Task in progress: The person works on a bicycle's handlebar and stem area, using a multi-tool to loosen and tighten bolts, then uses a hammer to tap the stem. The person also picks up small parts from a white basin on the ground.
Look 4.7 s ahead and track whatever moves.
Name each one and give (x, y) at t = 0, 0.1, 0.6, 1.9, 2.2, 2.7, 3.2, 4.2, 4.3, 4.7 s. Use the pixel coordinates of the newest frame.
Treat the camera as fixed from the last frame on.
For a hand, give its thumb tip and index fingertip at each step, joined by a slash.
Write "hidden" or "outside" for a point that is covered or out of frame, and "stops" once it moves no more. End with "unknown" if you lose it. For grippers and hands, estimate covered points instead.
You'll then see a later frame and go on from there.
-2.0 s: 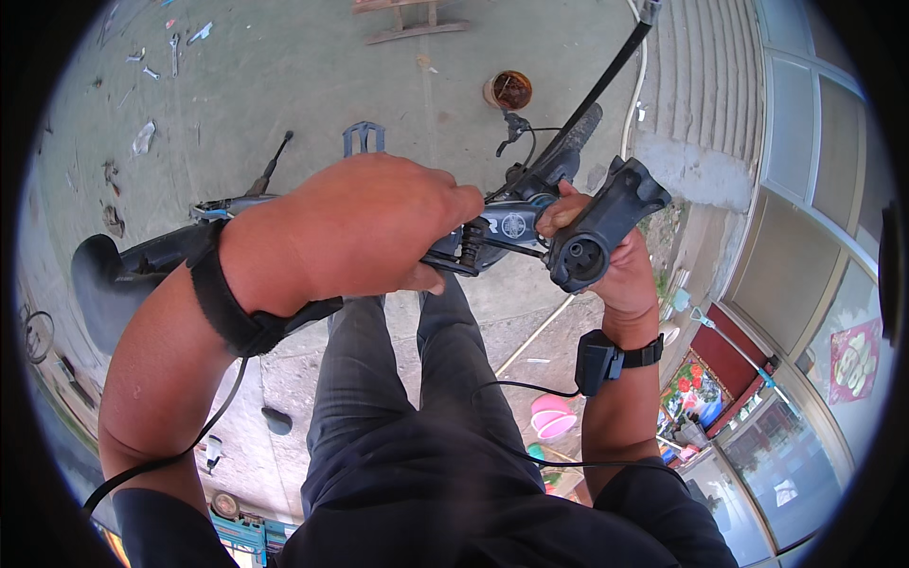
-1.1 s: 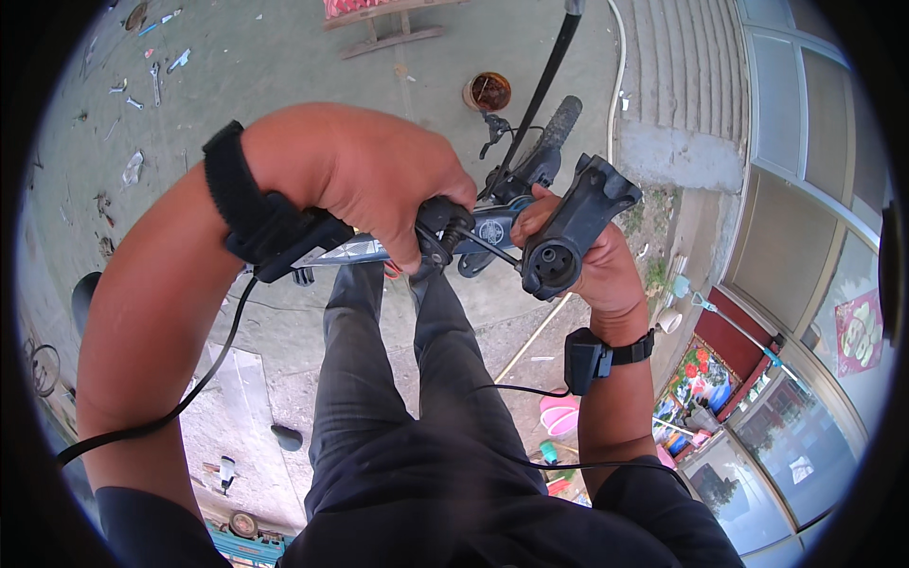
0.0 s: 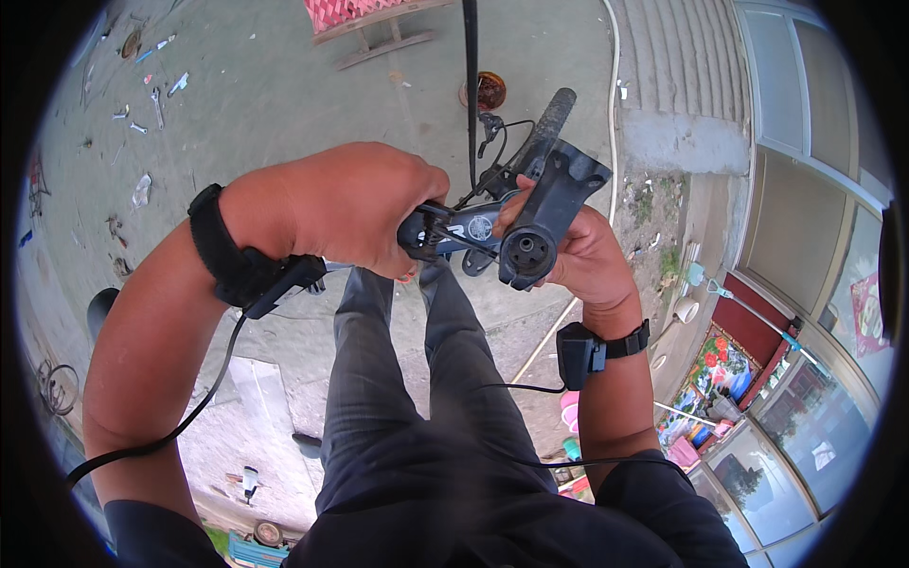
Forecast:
black folding multi-tool: (425, 231) (425, 229) (419, 214) (501, 352) (522, 362) (565, 352) (584, 321) stops
black and blue bicycle: (469, 229) (471, 229) (459, 239) (450, 272) (450, 272) (450, 272) (450, 272) (491, 271) stops
left hand: (389, 258)/(410, 217) (399, 252)/(413, 205) (405, 227)/(409, 194) (516, 376)/(500, 313) (534, 389)/(520, 315) (564, 370)/(557, 297) (467, 284)/(458, 244) (454, 235)/(457, 195) stops
right hand: (530, 284)/(504, 225) (527, 286)/(503, 228) (510, 273)/(494, 211) (524, 376)/(508, 311) (554, 395)/(516, 323) (573, 403)/(565, 315) (575, 348)/(601, 291) (592, 345)/(603, 316) (595, 339)/(604, 315) (598, 339)/(607, 315)

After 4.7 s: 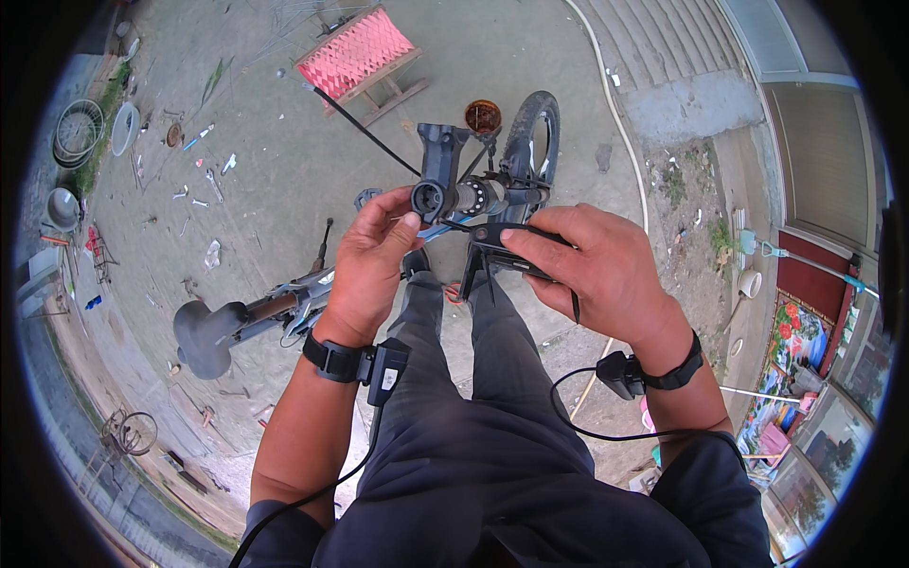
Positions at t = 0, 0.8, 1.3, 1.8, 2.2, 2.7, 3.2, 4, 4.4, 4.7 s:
black folding multi-tool: (511, 250) (513, 265) (516, 272) (626, 258) (633, 294) (645, 301) (641, 300) (627, 272) (605, 253) (557, 250)
black and blue bicycle: (432, 231) (438, 228) (446, 227) (471, 220) (493, 217) (493, 214) (489, 214) (471, 209) stops
left hand: (411, 215)/(416, 193) (410, 221)/(412, 197) (399, 222)/(401, 198) (405, 215)/(399, 190) (440, 200)/(430, 185) (436, 209)/(429, 190) (431, 218)/(425, 191) (399, 255)/(396, 214) (405, 260)/(401, 219) (405, 265)/(401, 223)
right hand: (539, 272)/(512, 237) (517, 295)/(516, 235) (505, 301)/(508, 238) (617, 279)/(632, 233) (619, 314)/(636, 274) (631, 323)/(648, 284) (627, 325)/(645, 283) (612, 300)/(631, 253) (585, 277)/(605, 233) (535, 273)/(548, 237)

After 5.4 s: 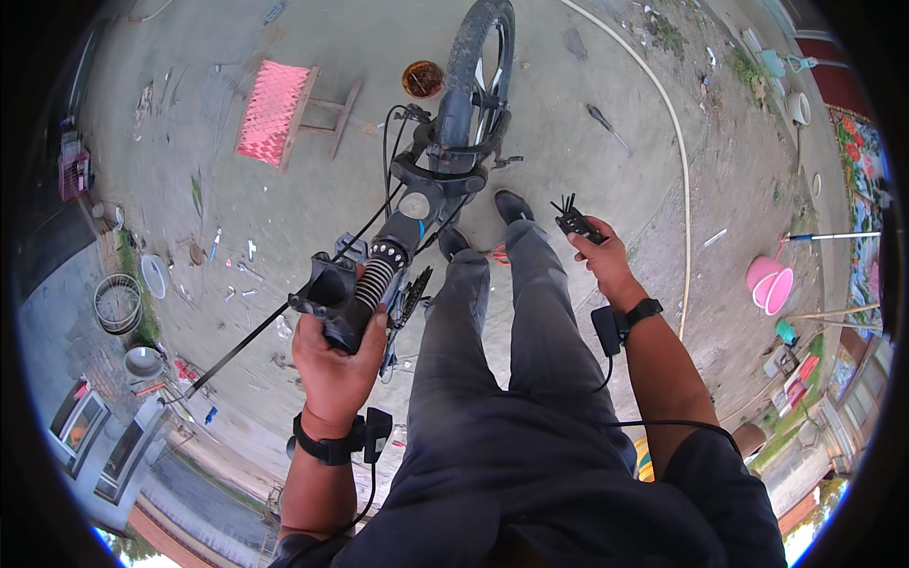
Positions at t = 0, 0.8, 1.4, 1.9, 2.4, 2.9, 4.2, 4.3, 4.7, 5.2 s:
black folding multi-tool: (575, 222) (567, 206) (576, 194) (548, 170) stops
black and blue bicycle: (409, 227) (407, 236) (400, 244) (426, 238) (449, 224) (459, 227) (479, 197) (481, 193) (496, 158) (509, 125)
left hand: (372, 317)/(351, 278) (359, 331)/(318, 305) (359, 343)/(311, 319) (392, 341)/(359, 316) (437, 342)/(411, 309) (445, 336)/(414, 298) (466, 310)/(429, 272) (466, 306)/(426, 263) (499, 272)/(457, 214) (498, 217)/(469, 173)
right hand: (569, 233)/(580, 215) (568, 212)/(570, 204) (576, 195)/(577, 192) (579, 200)/(598, 180) (452, 302)/(410, 248) (449, 301)/(420, 269) (444, 265)/(438, 219) (442, 260)/(440, 214) (448, 222)/(457, 179) (449, 185)/(464, 141)

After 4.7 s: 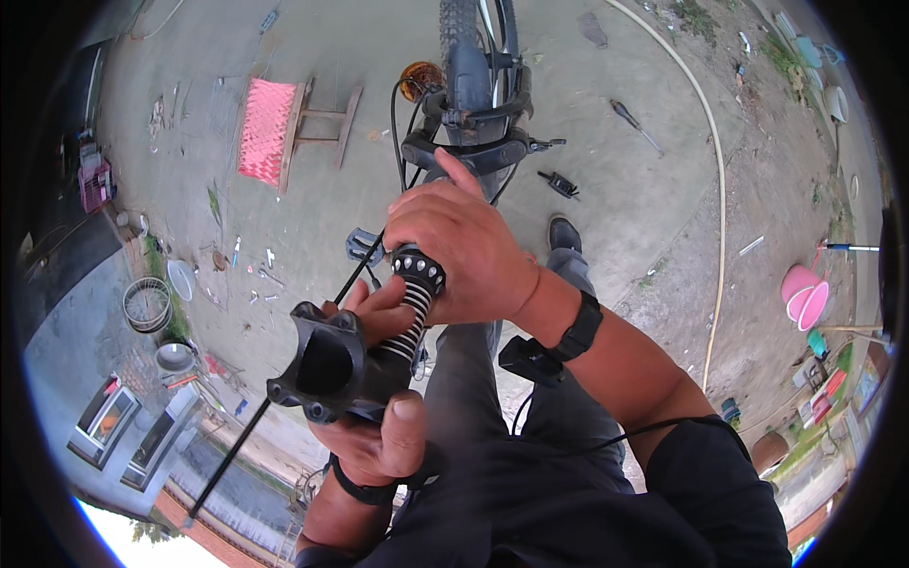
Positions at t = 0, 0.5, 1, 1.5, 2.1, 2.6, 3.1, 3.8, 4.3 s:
black and blue bicycle: (440, 220) (448, 177) (437, 174) (431, 176) (430, 171) (428, 175) (428, 172) (424, 173) (416, 170)
left hand: (415, 389)/(374, 311) (395, 342)/(362, 280) (359, 324)/(307, 229) (355, 320)/(306, 258) (416, 378)/(301, 236) (423, 283)/(360, 244) (425, 273)/(369, 238) (245, 283)/(296, 209) (320, 259)/(309, 221)
right hand: (401, 288)/(397, 246) (394, 249)/(398, 201) (384, 239)/(384, 189) (377, 238)/(368, 202) (377, 240)/(375, 215) (374, 238)/(372, 209) (372, 241)/(372, 206) (363, 247)/(368, 206) (350, 252)/(356, 208)

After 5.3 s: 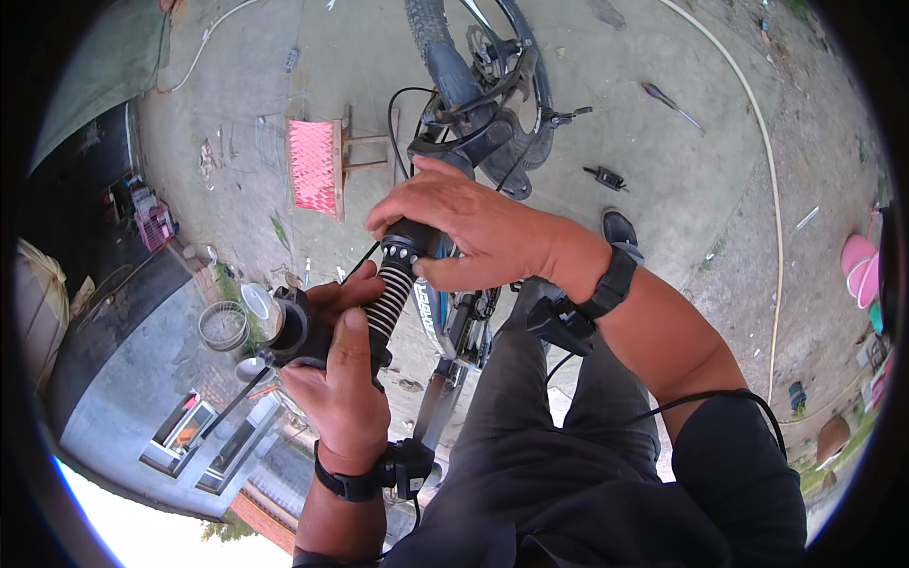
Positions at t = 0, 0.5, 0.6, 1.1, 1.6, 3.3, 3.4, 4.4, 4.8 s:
black and blue bicycle: (416, 230) (410, 224) (413, 223) (415, 213) (421, 205) (443, 177) (444, 178) (455, 235) (457, 242)
left hand: (351, 313)/(340, 283) (343, 306)/(338, 275) (342, 306)/(339, 273) (347, 300)/(345, 265) (356, 288)/(344, 251) (408, 271)/(374, 242) (410, 271)/(376, 244) (420, 341)/(408, 329) (419, 344)/(403, 329)
right hand: (424, 271)/(379, 231) (415, 252)/(383, 233) (418, 249)/(384, 231) (425, 237)/(385, 222) (436, 220)/(391, 214) (528, 125)/(505, 87) (523, 124)/(495, 91) (515, 192)/(505, 147) (508, 225)/(491, 154)

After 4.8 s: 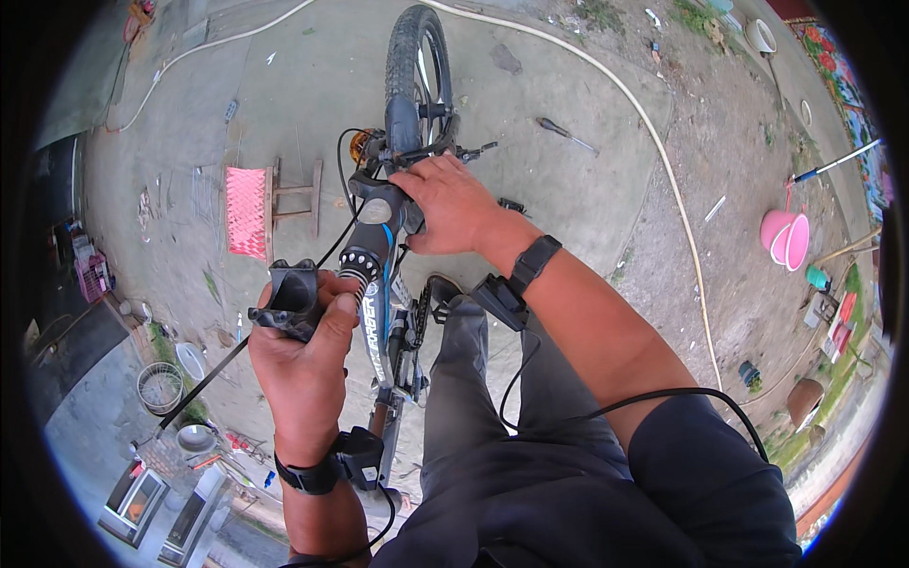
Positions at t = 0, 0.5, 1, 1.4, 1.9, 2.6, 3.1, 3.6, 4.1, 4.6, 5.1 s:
left hand: (345, 299)/(332, 288) (339, 293)/(325, 277) (341, 293)/(328, 276) (339, 294)/(324, 272) (338, 294)/(321, 286) (332, 289)/(321, 269) (322, 289)/(316, 260) (354, 364)/(300, 326) (362, 354)/(320, 336) (194, 533)/(78, 396) (238, 347)/(190, 262)
right hand: (415, 235)/(399, 179) (378, 288)/(333, 262) (378, 280)/(340, 257) (375, 284)/(339, 257) (362, 303)/(329, 272) (363, 293)/(340, 267) (361, 296)/(336, 263) (364, 292)/(339, 260) (374, 288)/(342, 257) (370, 290)/(342, 259) (369, 299)/(344, 268)

